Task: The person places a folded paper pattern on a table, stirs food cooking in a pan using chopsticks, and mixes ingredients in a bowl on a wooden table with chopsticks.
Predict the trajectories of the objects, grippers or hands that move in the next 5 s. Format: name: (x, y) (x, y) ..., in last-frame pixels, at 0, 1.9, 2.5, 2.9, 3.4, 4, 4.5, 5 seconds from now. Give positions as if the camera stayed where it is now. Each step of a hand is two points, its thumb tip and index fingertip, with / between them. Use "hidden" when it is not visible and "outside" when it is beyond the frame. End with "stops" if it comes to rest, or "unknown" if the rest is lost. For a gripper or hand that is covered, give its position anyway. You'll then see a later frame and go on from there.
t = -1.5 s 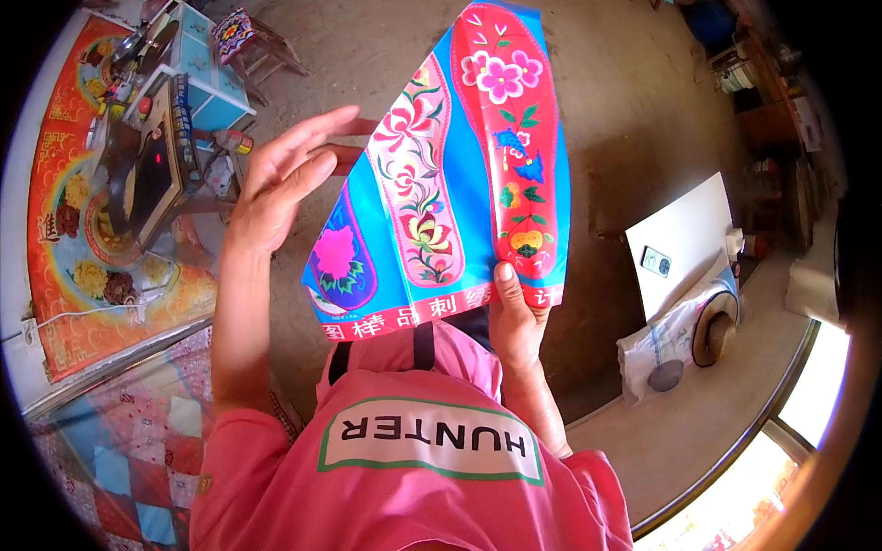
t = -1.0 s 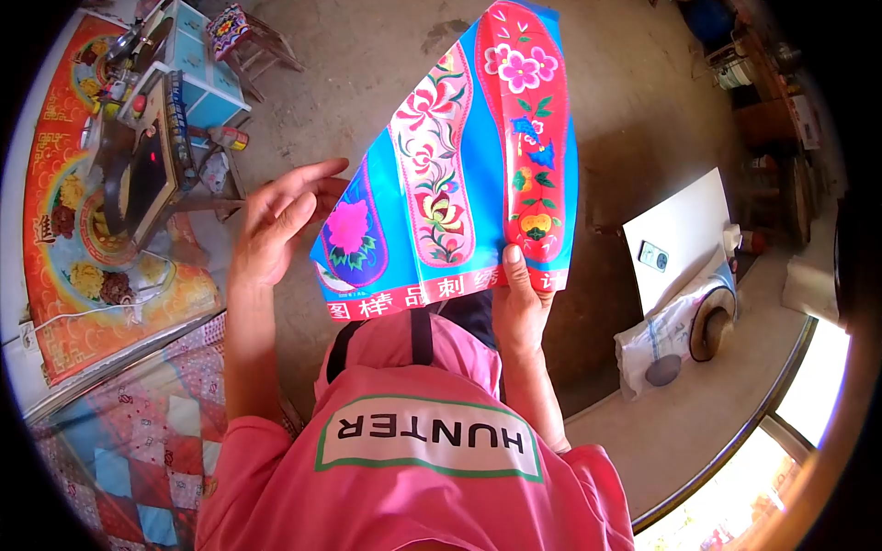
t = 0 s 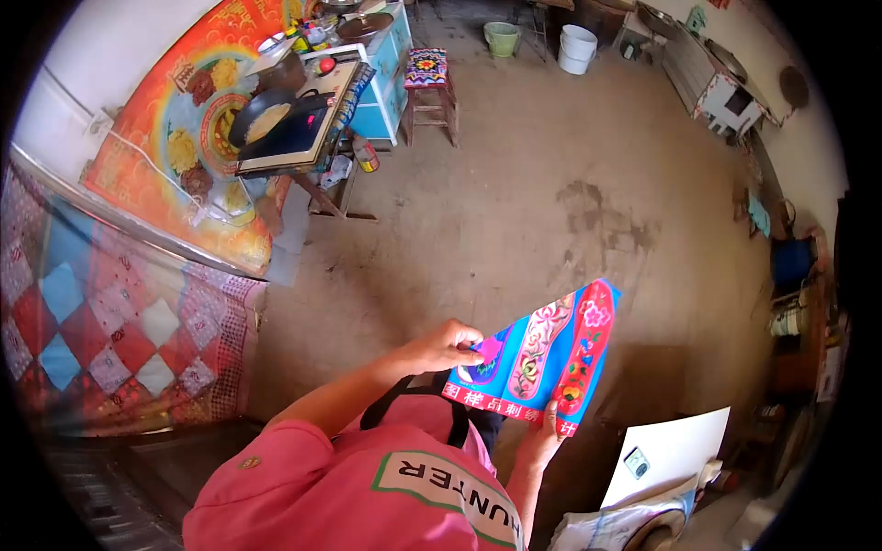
folded colorful floral paper pattern: (544, 358) (258, 33) stops
black frying pan with long handle: (265, 120) (265, 120) (265, 120) (265, 120) (265, 120) (265, 120) (233, 56) (230, 55)
left hand: (485, 361)/(482, 360) (311, 166)/(311, 173) (293, 125)/(297, 131) (264, 101)/(267, 106) (260, 78)/(263, 82) (249, 55)/(259, 56) (258, 49)/(262, 51) (254, 47)/(258, 48)
right hand: (556, 403)/(566, 392) (452, 414)/(444, 404) (378, 191)/(376, 199) (339, 89)/(343, 95) (268, 48)/(270, 54) (255, 17)/(248, 13) (253, 25)/(248, 22) (246, 8)/(245, 12)

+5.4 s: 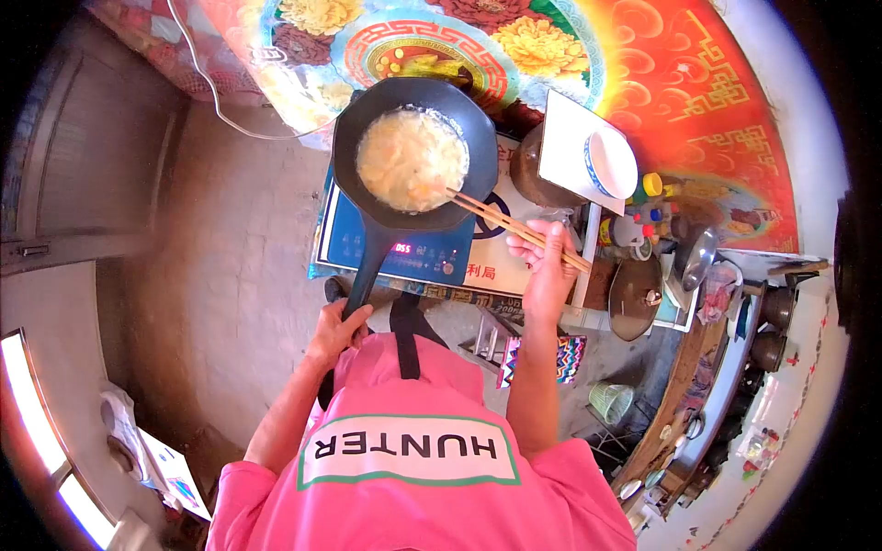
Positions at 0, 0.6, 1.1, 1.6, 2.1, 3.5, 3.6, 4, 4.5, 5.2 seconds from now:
pair of wooden chopsticks: (515, 227) (504, 221) (496, 213) (472, 217) (437, 229) (445, 167) (445, 170) (460, 211) (417, 241) (431, 198)
left hand: (370, 309)/(365, 320) (311, 307)/(325, 314) (298, 340)/(307, 350) (299, 336)/(307, 342) (299, 343)/(306, 350) (307, 344)/(313, 349) stops
right hand: (560, 228)/(537, 226) (530, 214)/(513, 212) (514, 204)/(500, 205) (499, 215)/(486, 215) (437, 241)/(440, 232) (444, 176)/(447, 166) (443, 180)/(445, 171) (461, 220)/(462, 209) (412, 255)/(414, 242) (431, 232)/(431, 215)

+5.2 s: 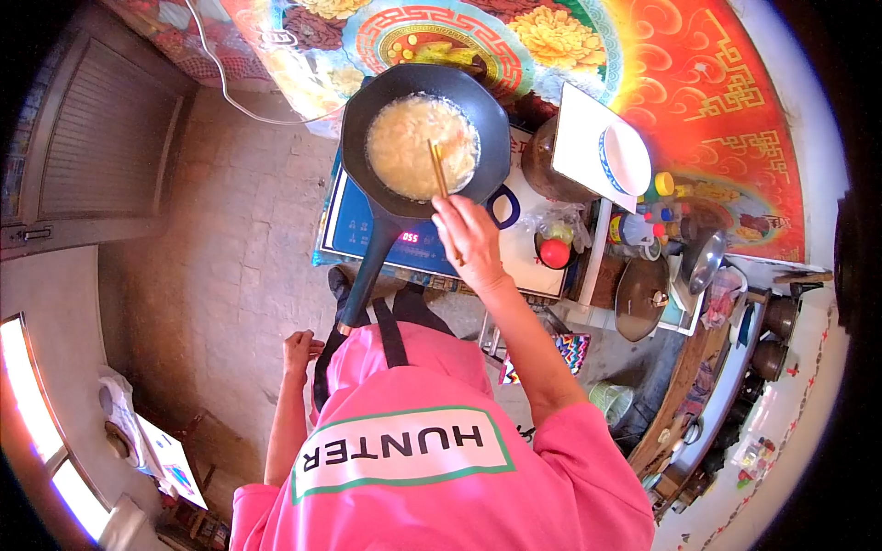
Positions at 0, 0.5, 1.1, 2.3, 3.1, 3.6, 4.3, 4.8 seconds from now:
pair of wooden chopsticks: (442, 185) (463, 201) (398, 199) (406, 180) (432, 150) (443, 144) (476, 195) (494, 204)
right hand: (441, 221)/(443, 203) (463, 209)/(465, 196) (393, 210)/(392, 194) (404, 204)/(402, 185) (430, 173)/(430, 155) (442, 153)/(442, 140) (480, 195)/(479, 189) (493, 199)/(493, 192)

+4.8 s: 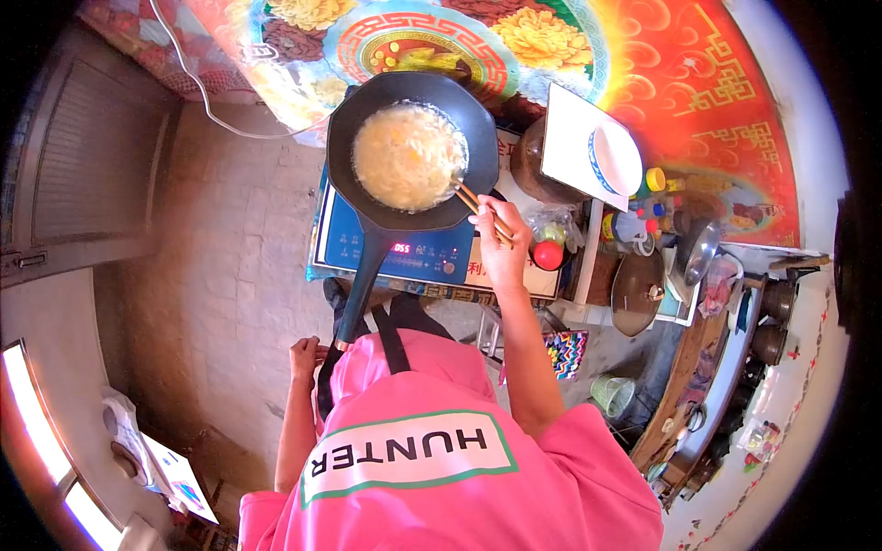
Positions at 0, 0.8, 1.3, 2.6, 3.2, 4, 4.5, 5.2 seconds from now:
pair of wooden chopsticks: (484, 214) (478, 183) (476, 159) (499, 214) (496, 233) (493, 213) (485, 195) (471, 170)
right hand: (483, 208)/(482, 202) (484, 183)/(482, 176) (478, 157)/(478, 152) (506, 206)/(502, 202) (498, 230)/(499, 224) (498, 212)/(496, 206) (489, 191)/(486, 187) (474, 167)/(473, 163)

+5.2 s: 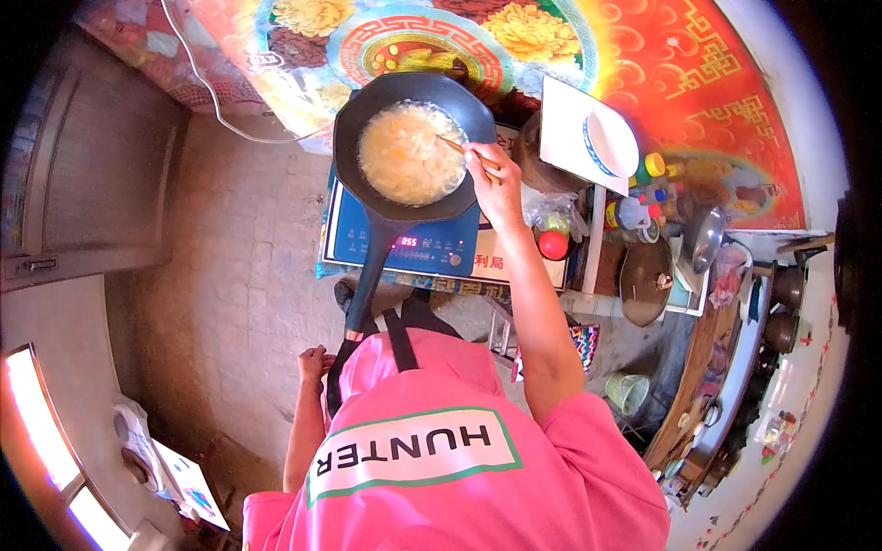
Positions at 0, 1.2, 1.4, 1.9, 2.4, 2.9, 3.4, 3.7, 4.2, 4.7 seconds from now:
pair of wooden chopsticks: (470, 157) (421, 134) (437, 147) (467, 191) (497, 224) (530, 258) (511, 407) outside outside (539, 545)
left hand: (322, 345)/(326, 350) (323, 346)/(327, 351) (323, 347)/(327, 351) (326, 338)/(329, 343) (336, 338)/(338, 344) (344, 322)/(342, 325) (311, 335)/(309, 341) (314, 326)/(312, 331) (388, 397)/(382, 394) (493, 417)/(487, 413)
right hand: (472, 155)/(471, 151) (425, 129)/(424, 127) (439, 136)/(435, 134) (471, 192)/(469, 186) (497, 234)/(500, 223) (559, 268)/(544, 257) (598, 422)/(583, 419) (614, 521)/(598, 530) outside outside

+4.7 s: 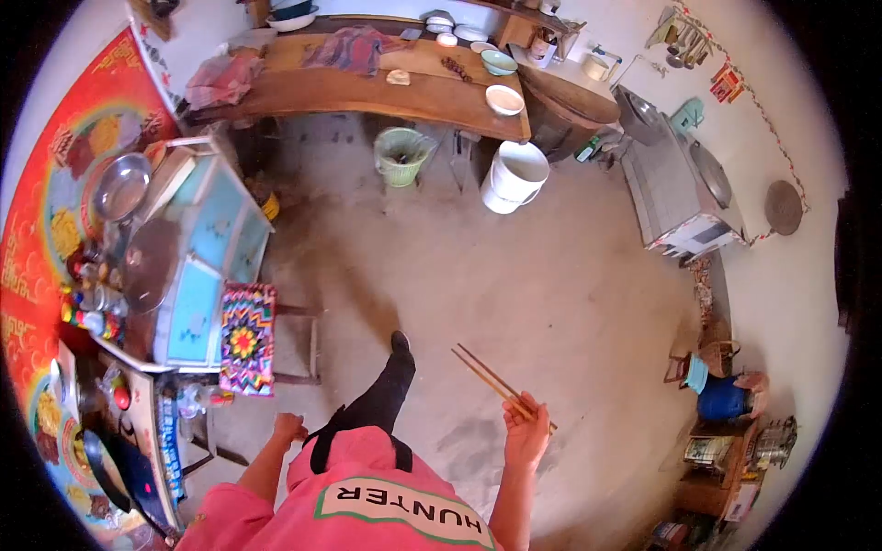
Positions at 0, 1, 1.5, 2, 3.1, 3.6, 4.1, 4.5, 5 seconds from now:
pair of wooden chopsticks: (503, 388) (557, 110) (539, 95) (538, 97) (537, 92) (527, 93) (537, 89) (528, 88) (537, 94)
left hand: (303, 425)/(302, 429) (377, 261)/(378, 265) (406, 237)/(406, 242) (394, 236)/(393, 241) (402, 215)/(401, 221) (408, 198)/(408, 205) (402, 218)/(403, 225) (411, 199)/(410, 205) (411, 206)/(409, 212)
right hand: (546, 404)/(525, 395) (580, 114)/(571, 116) (550, 92)/(544, 96) stops

